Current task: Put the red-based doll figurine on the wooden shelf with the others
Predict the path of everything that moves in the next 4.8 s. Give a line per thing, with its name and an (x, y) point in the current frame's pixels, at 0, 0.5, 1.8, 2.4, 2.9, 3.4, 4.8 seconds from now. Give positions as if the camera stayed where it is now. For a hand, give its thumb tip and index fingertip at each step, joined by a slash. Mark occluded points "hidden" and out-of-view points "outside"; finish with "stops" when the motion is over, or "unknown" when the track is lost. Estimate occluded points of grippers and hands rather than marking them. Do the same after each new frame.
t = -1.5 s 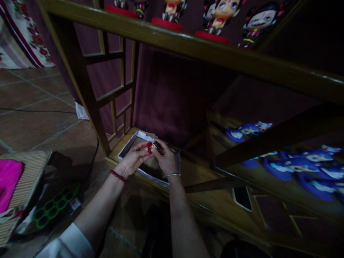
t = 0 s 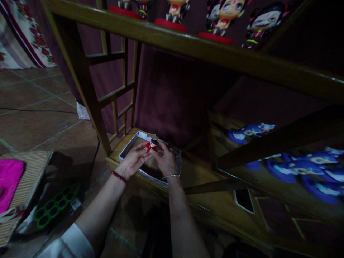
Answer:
small black-haired doll figurine: (153, 144) (155, 145) (155, 144) (157, 160) (155, 239) hidden hidden
round red figurine base: (148, 147) (151, 149) (152, 147) (152, 164) (144, 251) hidden hidden
left hand: (149, 149)/(150, 143) (150, 151)/(151, 145) (153, 148)/(152, 143) (154, 170)/(153, 160) (144, 256)/(141, 236) unknown
right hand: (152, 150)/(154, 141) (156, 147)/(155, 140) (153, 151)/(156, 140) (153, 172)/(157, 151) outside/(148, 206) unknown

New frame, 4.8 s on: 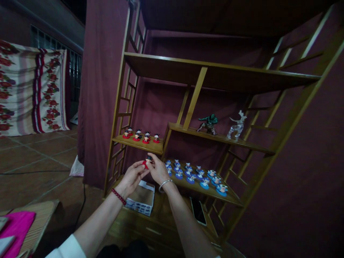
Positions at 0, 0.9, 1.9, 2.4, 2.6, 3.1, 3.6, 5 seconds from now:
small black-haired doll figurine: (148, 161) (151, 148) (154, 142) (155, 139) stops
round red figurine base: (146, 165) (149, 152) (153, 146) (154, 144) stops
left hand: (145, 166)/(145, 162) (148, 154)/(146, 149) (146, 152)/(149, 148) (148, 153)/(149, 146) (146, 154)/(149, 146) (145, 155)/(149, 146) (144, 156)/(149, 146) (148, 145)/(151, 143)
right hand: (148, 163)/(147, 153) (150, 152)/(149, 143) (152, 147)/(153, 137) (154, 145)/(155, 134) (155, 146)/(156, 134) (153, 145)/(157, 134) (155, 145)/(157, 134) (150, 156)/(152, 146)

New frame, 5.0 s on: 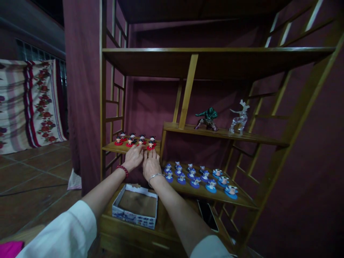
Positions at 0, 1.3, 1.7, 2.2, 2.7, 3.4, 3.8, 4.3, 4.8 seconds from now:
left hand: (142, 150)/(145, 148) (146, 146)/(147, 149) (146, 147)/(147, 148) (146, 146)/(147, 149) (146, 146)/(147, 149) (144, 147)/(146, 149) (136, 158)/(140, 152) (142, 164)/(144, 151) (137, 166)/(142, 151)

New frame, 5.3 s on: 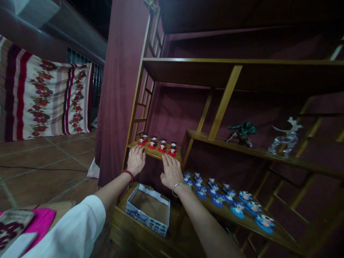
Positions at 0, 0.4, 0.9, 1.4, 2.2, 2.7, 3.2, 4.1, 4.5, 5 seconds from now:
left hand: (145, 153)/(146, 148) (150, 150)/(150, 146) (156, 152)/(156, 149) (158, 151)/(156, 149) (156, 151)/(155, 150) (156, 153)/(157, 150) (164, 153)/(164, 150) (168, 151)/(164, 156) (167, 152)/(163, 156) (166, 153)/(164, 155)

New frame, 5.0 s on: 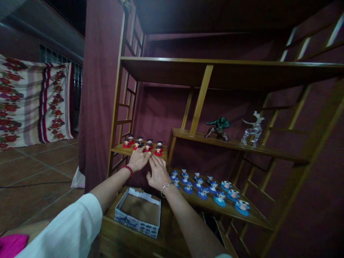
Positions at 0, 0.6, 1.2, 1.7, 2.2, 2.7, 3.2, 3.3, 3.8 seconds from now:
left hand: (150, 152)/(150, 155) (150, 157)/(152, 156) (163, 160)/(162, 157) (166, 157)/(163, 158) (164, 157)/(161, 158) (164, 157)/(161, 158) (163, 160)/(162, 158) (161, 162)/(161, 158) (152, 175)/(157, 160)
right hand: (149, 172)/(148, 157) (152, 177)/(149, 159) (151, 238)/(143, 222) (150, 235)/(141, 230) (151, 245)/(142, 241) (158, 251)/(149, 247) (161, 253)/(152, 250) (159, 256)/(151, 253) outside/(148, 257)

